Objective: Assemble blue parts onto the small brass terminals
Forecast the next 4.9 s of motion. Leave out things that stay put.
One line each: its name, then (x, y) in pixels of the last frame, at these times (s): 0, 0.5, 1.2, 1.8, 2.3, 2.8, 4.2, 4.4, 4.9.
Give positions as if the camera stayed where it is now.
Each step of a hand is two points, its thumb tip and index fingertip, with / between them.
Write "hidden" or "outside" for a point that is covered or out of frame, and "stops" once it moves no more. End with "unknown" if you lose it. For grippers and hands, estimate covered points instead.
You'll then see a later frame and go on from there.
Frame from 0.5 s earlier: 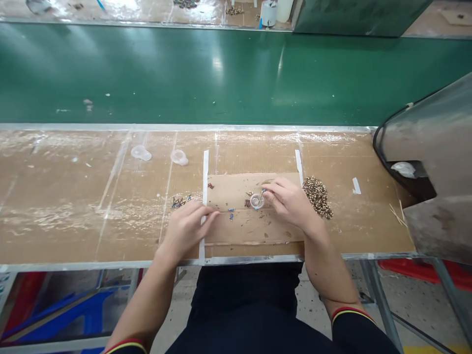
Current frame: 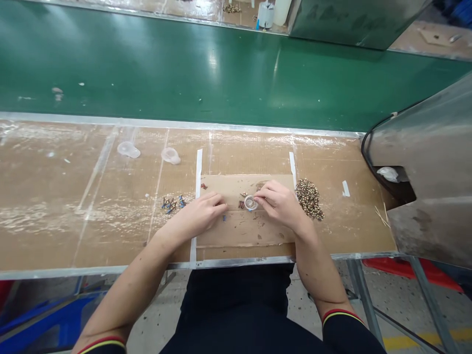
small blue part: (221, 212) (221, 212) (223, 201) (225, 193) (237, 201) (239, 203) (239, 205) (237, 206) (234, 204)
left hand: (217, 207)/(223, 214) (206, 200)/(221, 204) (219, 215)/(229, 218) (228, 190)/(226, 192) (242, 207)/(241, 201) (243, 206)/(242, 200) (238, 207)/(241, 204) (238, 205)/(240, 206) (235, 204)/(234, 207)
right hand: (254, 197)/(253, 200) (253, 200)/(252, 205) (252, 201)/(249, 205) (251, 200)/(249, 204) (268, 196)/(266, 197) (261, 203)/(259, 204) (270, 197)/(266, 199) (258, 196)/(256, 200) (307, 177)/(304, 176)

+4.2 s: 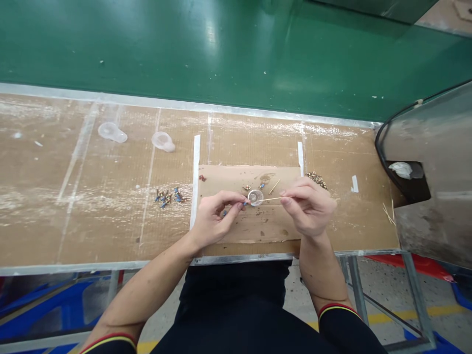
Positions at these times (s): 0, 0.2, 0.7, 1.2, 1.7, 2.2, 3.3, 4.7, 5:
wooden toothpick: (270, 200) (264, 192) hidden hidden hidden hidden hidden hidden hidden
small blue part: (245, 204) (243, 205) (238, 204) (240, 201) (246, 208) (248, 208) (250, 214) (253, 215) (253, 219)
small brass terminal: hidden hidden hidden (315, 172) (268, 212) (256, 208) (254, 213) (255, 219) (255, 222)
left hand: (242, 204)/(245, 201) (243, 203)/(245, 204) (239, 201)/(238, 205) (245, 203)/(239, 204) (250, 209)/(245, 212) (250, 211)/(247, 213) (247, 216)/(249, 222) (253, 221)/(252, 223) (250, 222)/(252, 226)
right hand: (280, 195)/(277, 198) (265, 192)/(261, 196) (316, 171)/(312, 170) (314, 172)/(314, 172) (265, 214)/(269, 216) (258, 211)/(261, 211) (253, 216)/(255, 222) (258, 218)/(250, 218) (257, 220)/(249, 222)

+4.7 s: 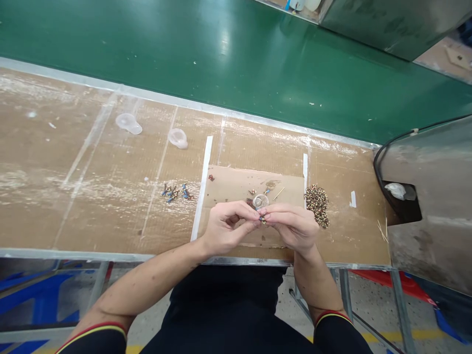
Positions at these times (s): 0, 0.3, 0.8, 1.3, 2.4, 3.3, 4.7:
wooden toothpick: hidden hidden hidden hidden (264, 198) (262, 201) (276, 211)
small blue part: (261, 218) (261, 222) (259, 229) (186, 195) hidden hidden hidden
small brass terminal: (264, 221) (264, 224) (262, 230) (189, 198) hidden hidden hidden
small blue part: (230, 214) (230, 214) (230, 214) (230, 214) hidden (236, 196) (258, 211)
left hand: (262, 224)/(261, 225) (259, 224)/(261, 228) (259, 230)/(265, 237) (178, 201)/(189, 204) (226, 216)/(231, 218) (237, 192)/(234, 191) (256, 211)/(260, 213)
right hand: (266, 222)/(261, 220) (265, 223)/(261, 223) (263, 231)/(260, 232) (293, 199)/(296, 196) (267, 198)/(262, 199) (261, 200)/(260, 204) (284, 210)/(282, 211)

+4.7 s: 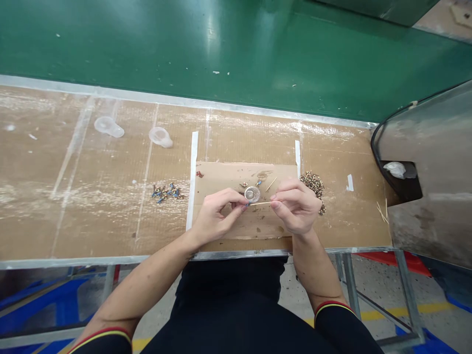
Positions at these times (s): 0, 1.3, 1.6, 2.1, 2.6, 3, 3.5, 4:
wooden toothpick: (263, 203) (261, 192) hidden hidden hidden hidden hidden hidden
small blue part: (247, 204) (243, 206) (237, 211) (229, 218) (225, 217) (237, 207) (248, 209) (248, 205)
small brass terminal: hidden hidden hidden hidden hidden (317, 168) (276, 196) (257, 203)
left hand: (245, 204)/(249, 206) (241, 205)/(244, 208) (238, 210)/(235, 212) (230, 221)/(221, 219) (227, 220)/(225, 218) (237, 209)/(235, 207) (248, 213)/(246, 215) (248, 209)/(248, 211)
right hand: (271, 200)/(268, 202) (265, 190)/(261, 193) (278, 179)/(273, 177) (303, 180)/(300, 179) (312, 174)/(309, 176) (317, 168)/(318, 169) (275, 196)/(278, 193) (258, 204)/(269, 189)

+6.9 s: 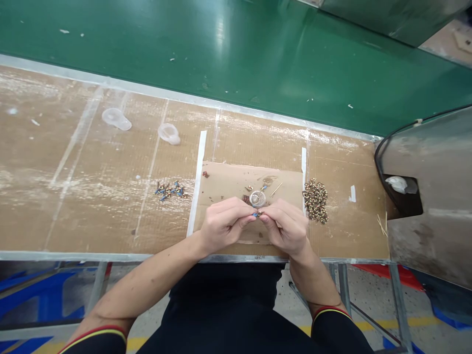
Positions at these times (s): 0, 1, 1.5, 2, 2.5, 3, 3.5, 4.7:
left hand: (256, 217)/(258, 217) (258, 218)/(257, 221) (259, 213)/(252, 230) (259, 219)/(259, 219) (257, 221)/(259, 224) (256, 222)/(256, 227) (255, 222)/(254, 227) (228, 265)/(227, 260)
right hand: (260, 215)/(254, 216) (270, 220)/(257, 212) (261, 219)/(254, 213) (265, 216)/(257, 213) (261, 221)/(255, 222) (260, 221)/(255, 223) (259, 223)/(251, 224) (290, 206)/(274, 205)

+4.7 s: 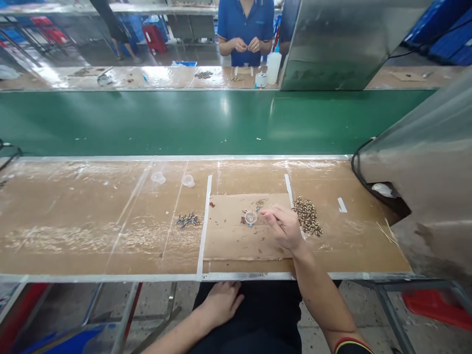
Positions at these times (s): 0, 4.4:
left hand: (240, 295)/(240, 292) (167, 244)/(184, 233)
right hand: (266, 214)/(257, 216) (311, 283)/(318, 305)

